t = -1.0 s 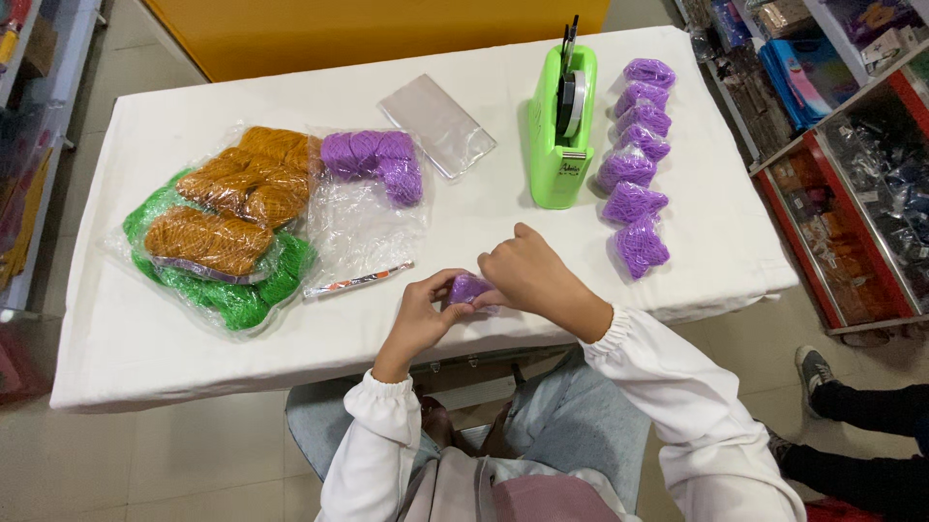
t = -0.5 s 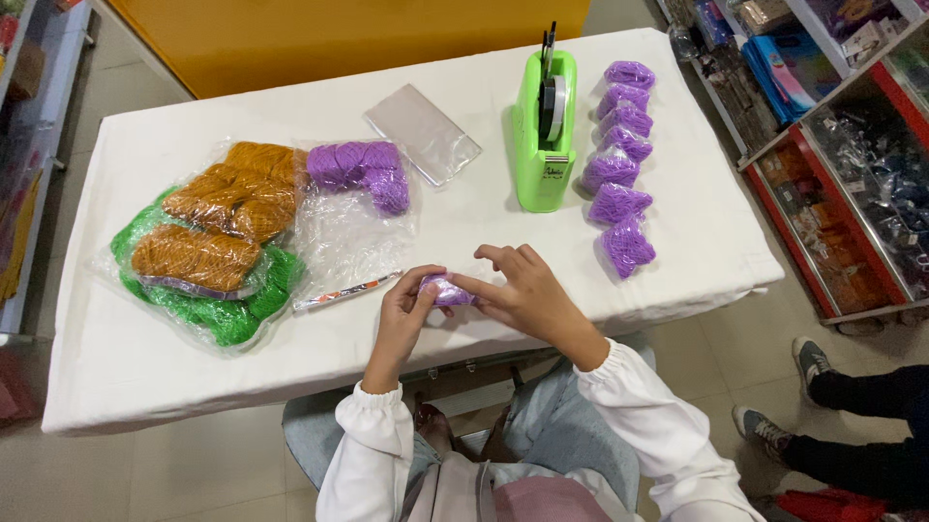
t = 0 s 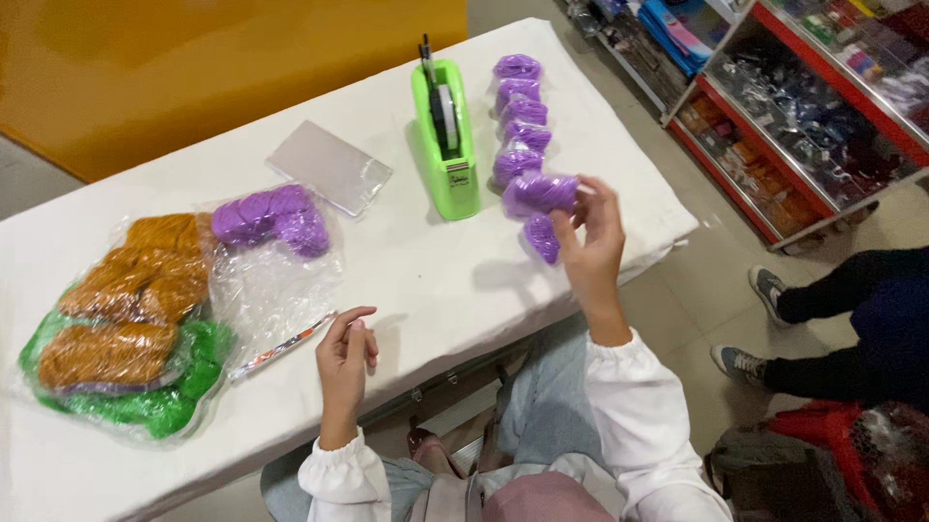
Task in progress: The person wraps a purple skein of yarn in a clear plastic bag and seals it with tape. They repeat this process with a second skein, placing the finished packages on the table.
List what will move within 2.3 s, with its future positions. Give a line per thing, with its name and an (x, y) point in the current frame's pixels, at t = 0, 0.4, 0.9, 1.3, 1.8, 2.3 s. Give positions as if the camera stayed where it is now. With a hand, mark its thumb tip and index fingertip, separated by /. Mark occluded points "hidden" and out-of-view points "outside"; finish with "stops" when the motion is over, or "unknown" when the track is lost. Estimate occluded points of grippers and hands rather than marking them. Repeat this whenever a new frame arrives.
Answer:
purple yarn skein wrapped in clear plastic: (544, 193) (576, 142) (564, 143) stops
left hand: (361, 322)/(373, 311) (368, 320)/(381, 314) (366, 321)/(378, 310) (361, 320)/(375, 311) (360, 321)/(375, 310) (383, 246)/(386, 230)
right hand: (550, 211)/(580, 178) (586, 150)/(600, 158) (619, 149)/(615, 150) (387, 211)/(373, 206) (380, 205)/(365, 192) (375, 202)/(367, 192)

